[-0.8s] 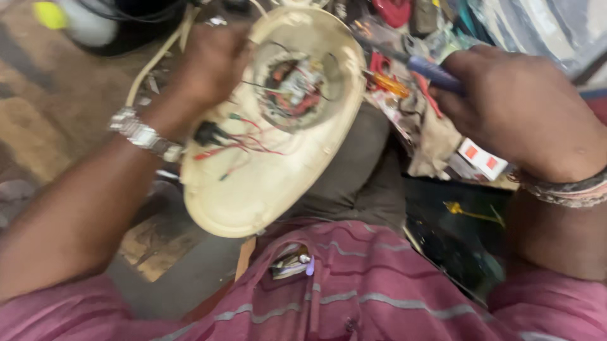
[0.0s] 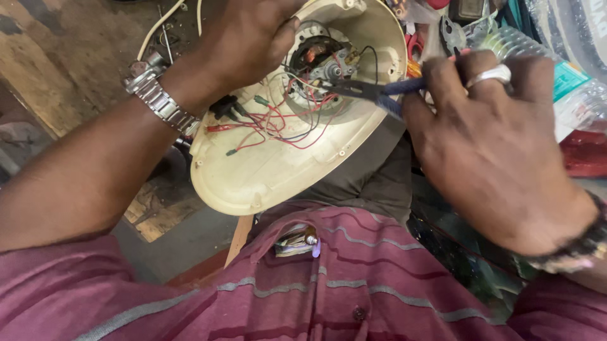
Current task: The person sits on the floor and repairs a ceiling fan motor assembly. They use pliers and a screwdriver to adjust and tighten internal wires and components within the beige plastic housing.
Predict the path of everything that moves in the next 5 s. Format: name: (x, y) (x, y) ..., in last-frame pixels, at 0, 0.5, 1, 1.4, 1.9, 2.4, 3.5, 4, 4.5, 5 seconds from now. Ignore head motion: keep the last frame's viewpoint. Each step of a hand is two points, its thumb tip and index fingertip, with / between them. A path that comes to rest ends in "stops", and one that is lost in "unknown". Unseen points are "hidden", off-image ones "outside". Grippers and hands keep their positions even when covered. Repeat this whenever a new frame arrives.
beige plastic motor housing with wires: (299, 106) (301, 107) (307, 113) (309, 111) (289, 101) stops
blue-handled long-nose pliers: (384, 94) (374, 109) (371, 99) (369, 93) (366, 85) (363, 86) (365, 110) (433, 91) (368, 73) (365, 73)
left hand: (292, 23)/(302, 9) (293, 22)/(293, 14) (289, 21)/(284, 17) (285, 18)/(285, 10) (275, 11)/outside (267, 86)/(282, 68) (280, 42)/(271, 29) (281, 28)/(274, 13) (281, 32)/(275, 28) (282, 36)/(277, 29)
right hand: (431, 111)/(429, 97) (419, 136)/(424, 123) (340, 123)/(335, 113) (330, 109)/(337, 111) (396, 99)/(391, 100) (398, 99)/(385, 104) (420, 123)/(397, 103) (440, 115)/(435, 112) (386, 109)/(398, 95) (385, 109)/(396, 88)

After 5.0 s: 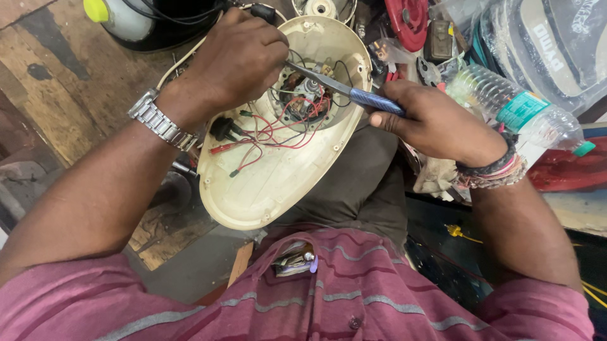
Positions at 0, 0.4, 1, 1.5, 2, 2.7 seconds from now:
beige plastic motor housing with wires: (284, 123) (283, 123) (287, 125) (311, 149) (311, 148) (297, 132)
blue-handled long-nose pliers: (353, 95) (351, 93) (372, 69) (355, 73) (365, 72) (382, 71)
left hand: (280, 66)/(275, 61) (278, 68)/(276, 64) (277, 52)/(265, 53) (311, 76)/(302, 79) (311, 78)/(300, 82) (285, 52)/(277, 54)
right hand: (371, 124)/(381, 107) (369, 124)/(382, 108) (380, 78)/(406, 68) (360, 79)/(380, 74) (356, 78)/(371, 79) (404, 90)/(430, 81)

